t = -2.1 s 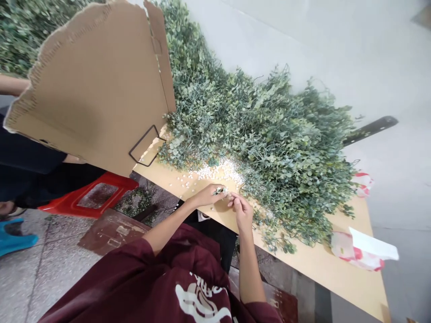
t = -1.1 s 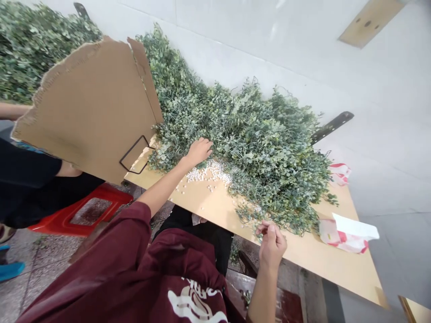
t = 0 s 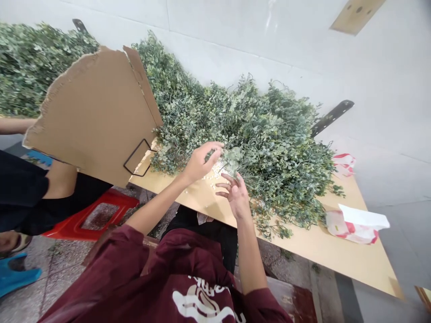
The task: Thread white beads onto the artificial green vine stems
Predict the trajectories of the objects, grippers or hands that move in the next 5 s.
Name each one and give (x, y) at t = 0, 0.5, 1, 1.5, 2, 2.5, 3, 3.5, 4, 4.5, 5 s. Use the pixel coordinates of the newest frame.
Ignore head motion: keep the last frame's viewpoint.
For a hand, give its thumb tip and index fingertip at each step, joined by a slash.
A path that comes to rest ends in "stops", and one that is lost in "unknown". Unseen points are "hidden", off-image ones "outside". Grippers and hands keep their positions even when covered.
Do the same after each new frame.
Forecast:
green artificial vine sprig: (230, 159) (223, 173) (226, 169) (213, 161) (217, 162) (216, 163) (218, 162) (217, 163) (217, 164) (218, 165) (214, 167)
left hand: (220, 152)/(223, 153) (219, 169)/(221, 167) (222, 154)/(219, 158) (214, 147)/(214, 153) (217, 164)/(214, 162) (217, 164)/(214, 165) (214, 161)/(215, 167) (214, 155)/(216, 159) (222, 166)/(216, 167) (217, 166)/(214, 173) (213, 171)/(207, 179)
right hand: (233, 186)/(233, 173) (220, 183)/(219, 186) (235, 188)/(230, 188) (256, 184)/(248, 188) (218, 163)/(216, 155) (220, 159)/(217, 160) (225, 157)/(221, 158) (224, 157)/(221, 157) (221, 159)/(216, 159) (223, 160)/(219, 160) (217, 160)/(214, 160)

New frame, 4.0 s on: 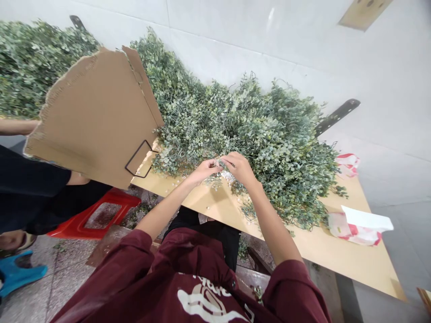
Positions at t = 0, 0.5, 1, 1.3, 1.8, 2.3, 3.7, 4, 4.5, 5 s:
green artificial vine sprig: (219, 166) (220, 166) (216, 169) (214, 196) (201, 194) (210, 193) (203, 190) (209, 191) (213, 193) (210, 197)
left hand: (224, 168)/(218, 169) (219, 168)/(216, 175) (215, 173)/(209, 182) (214, 197)/(216, 203) (196, 189)/(198, 187) (205, 196)/(207, 191) (207, 193)/(207, 189) (214, 198)/(213, 189) (203, 185)/(205, 182) (206, 187)/(207, 186)
right hand: (223, 161)/(218, 160) (225, 161)/(221, 161) (219, 162)/(215, 162) (232, 150)/(227, 151) (222, 176)/(216, 168) (216, 190)/(213, 185) (216, 189)/(216, 191) (218, 189)/(217, 191) (221, 196)/(220, 197) (219, 192)/(218, 194)

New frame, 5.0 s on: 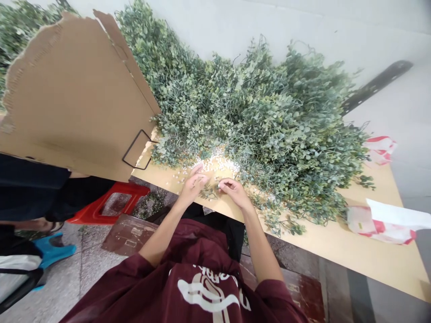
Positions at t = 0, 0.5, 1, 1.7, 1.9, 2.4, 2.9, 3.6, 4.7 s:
green artificial vine sprig: (211, 190) (211, 184) (205, 172) (210, 180) (212, 182) (212, 183) (212, 183) (212, 183) (210, 187)
left hand: (206, 179)/(207, 178) (198, 183)/(200, 190) (202, 170)/(200, 166) (211, 180)/(212, 181) (212, 180)/(214, 184) stops
right hand: (220, 185)/(219, 186) (225, 181)/(224, 182) (220, 183)/(219, 183) (220, 181)/(218, 182) (218, 182)/(217, 183) (218, 182)/(217, 183) (218, 182)/(217, 183) (218, 182)/(217, 183) (215, 184)/(213, 180)

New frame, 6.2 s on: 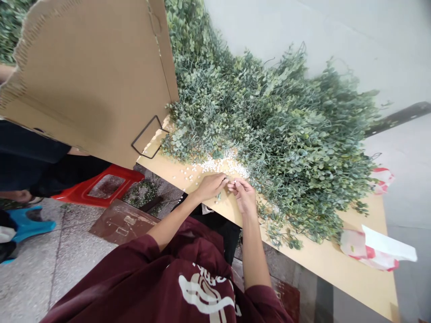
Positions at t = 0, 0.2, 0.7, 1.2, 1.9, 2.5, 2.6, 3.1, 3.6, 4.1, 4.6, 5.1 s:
green artificial vine sprig: (224, 187) (224, 186) (226, 188) (226, 189) (225, 190) (220, 177) (221, 177) (225, 183) (226, 185) (226, 188) (223, 183) (224, 187)
left hand: (228, 181)/(225, 184) (228, 181)/(225, 185) (229, 186)/(229, 190) (229, 186)/(228, 190) (228, 186)/(227, 190) (220, 172)/(222, 174) (221, 176)/(225, 172) (224, 185)/(230, 181) (223, 186)/(227, 183) (225, 189)/(228, 186) (229, 184)/(228, 184) (229, 190)/(231, 188)
right hand: (236, 182)/(235, 180) (236, 182)/(235, 180) (234, 183)/(233, 183) (234, 183)/(233, 183) (233, 183)/(231, 184) (234, 188)/(232, 184) (230, 192)/(229, 186) (235, 192)/(232, 190) (235, 191)/(234, 189) (238, 189)/(233, 189) stops

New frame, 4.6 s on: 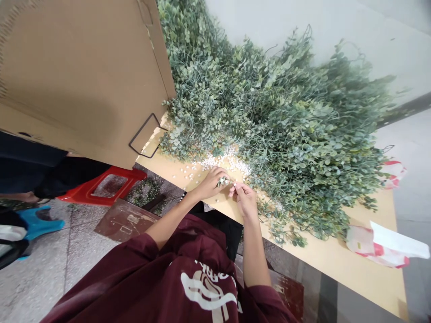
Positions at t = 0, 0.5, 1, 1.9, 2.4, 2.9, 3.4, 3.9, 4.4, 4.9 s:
green artificial vine sprig: (224, 181) (225, 186) (223, 185) (223, 186) (223, 187) (223, 187) (223, 187) (223, 186) (224, 186) (226, 217)
left hand: (229, 182)/(229, 182) (229, 189)/(232, 187) (230, 188)/(230, 187) (229, 188)/(230, 189) (228, 188)/(229, 189) (226, 189)/(229, 190) (226, 190)/(229, 190) (229, 188)/(229, 188) (229, 188)/(228, 189) (233, 225)/(237, 220)
right hand: (236, 185)/(232, 185) (238, 186)/(235, 185) (236, 186)/(231, 186) (234, 187)/(233, 188) (233, 189)/(232, 189) (232, 189)/(232, 191) (232, 189)/(232, 190) (234, 187)/(232, 189) (234, 189)/(230, 190) (239, 219)/(236, 221)

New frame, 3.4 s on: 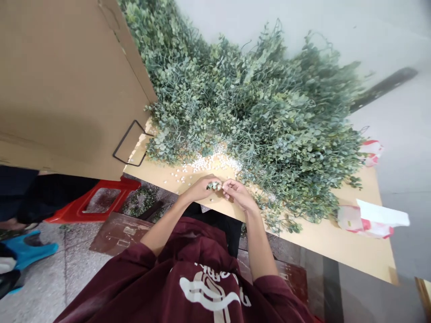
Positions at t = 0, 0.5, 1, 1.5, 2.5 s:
green artificial vine sprig: (215, 186) (215, 185) (216, 185) (221, 215) hidden
left hand: (219, 188)/(221, 188) (221, 186)/(221, 186) (221, 186)/(221, 187) (228, 222)/(232, 217) (223, 226)/(226, 222)
right hand: (224, 187)/(224, 188) (226, 185)/(225, 187) (226, 186)/(222, 188) (234, 215)/(231, 218) (242, 246)/(240, 245)

